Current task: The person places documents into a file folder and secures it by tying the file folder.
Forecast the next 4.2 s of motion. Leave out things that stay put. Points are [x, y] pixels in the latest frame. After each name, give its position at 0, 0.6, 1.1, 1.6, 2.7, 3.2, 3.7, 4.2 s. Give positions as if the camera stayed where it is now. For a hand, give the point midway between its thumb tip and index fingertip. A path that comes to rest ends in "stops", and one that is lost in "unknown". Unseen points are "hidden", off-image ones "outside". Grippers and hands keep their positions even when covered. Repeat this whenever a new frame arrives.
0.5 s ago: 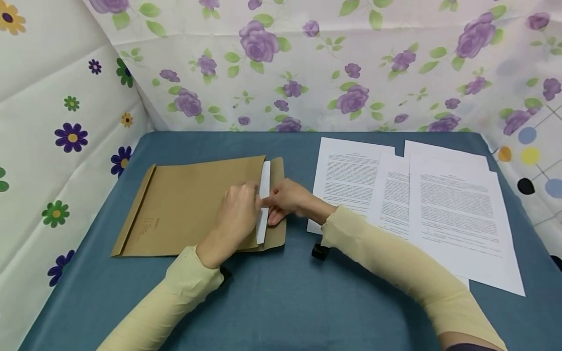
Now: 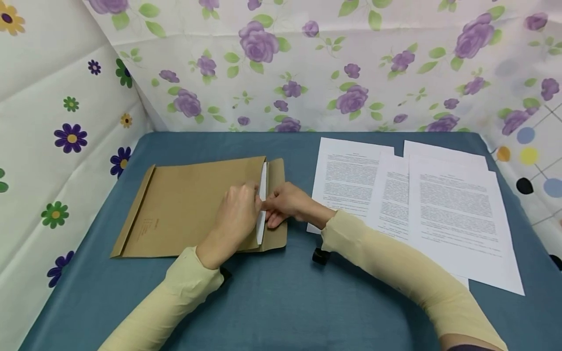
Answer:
white printed sheet: [263, 195] [261, 188] [257, 185] stops
right hand: [259, 210] [256, 213] [271, 206] [328, 191] [419, 162] [437, 167] [437, 172] [435, 174]

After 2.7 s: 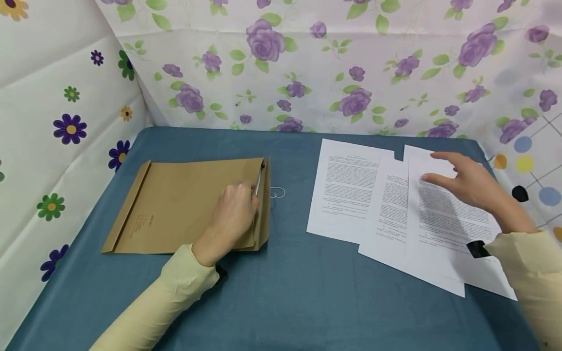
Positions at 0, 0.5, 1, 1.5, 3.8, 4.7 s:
white printed sheet: [453, 222] [453, 222] [453, 222] [455, 225] hidden [368, 133]
right hand: [419, 167] [436, 172] [436, 177] [433, 179] unknown

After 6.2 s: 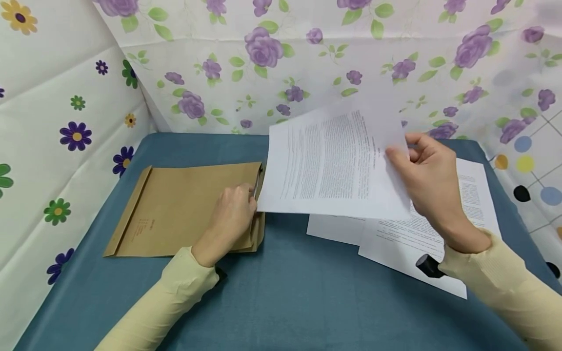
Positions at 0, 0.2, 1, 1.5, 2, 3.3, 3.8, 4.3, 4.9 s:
white printed sheet: [332, 161] [323, 183] [316, 199] [306, 199] [301, 195] [274, 202] [267, 206] [262, 207] [267, 211]
right hand: [382, 147] [371, 160] [353, 182] [339, 183] [334, 180] [291, 195] [278, 203] [266, 201] [271, 211]

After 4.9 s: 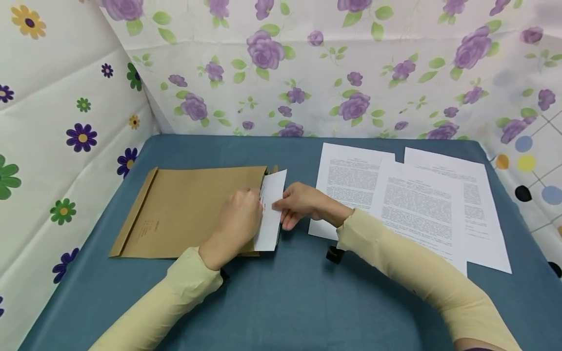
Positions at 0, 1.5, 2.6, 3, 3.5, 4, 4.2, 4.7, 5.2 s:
brown paper file envelope: [193, 212] [205, 211] [205, 214] [205, 212] [204, 209] [204, 206] stops
white printed sheet: [269, 211] [273, 184] hidden hidden [269, 185] stops
left hand: [256, 201] [266, 211] [267, 215] [261, 211] [260, 205] [259, 202] [257, 201] stops
right hand: [273, 211] [267, 215] [266, 212] [264, 210] [266, 207] [285, 192] [313, 185] [387, 165] [412, 176]

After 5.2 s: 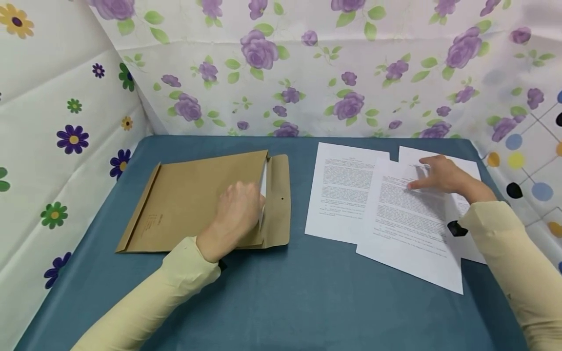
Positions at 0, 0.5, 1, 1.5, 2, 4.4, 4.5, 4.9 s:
white printed sheet: [412, 217] [412, 217] [408, 218] [410, 217] [409, 216] [415, 116] [406, 118] [377, 137]
right hand: [406, 174] [404, 179] [404, 179] [406, 179] [410, 170] [458, 111] [451, 115] [418, 136]

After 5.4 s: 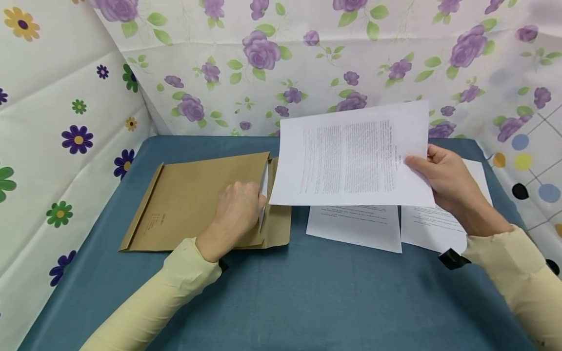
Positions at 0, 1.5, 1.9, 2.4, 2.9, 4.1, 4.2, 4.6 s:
white printed sheet: [352, 158] [325, 202] [296, 201] [288, 199] [281, 197] [271, 200] [268, 200] [267, 200]
right hand: [396, 153] [358, 195] [330, 194] [316, 206] [297, 201] [271, 206] [268, 206] [264, 205]

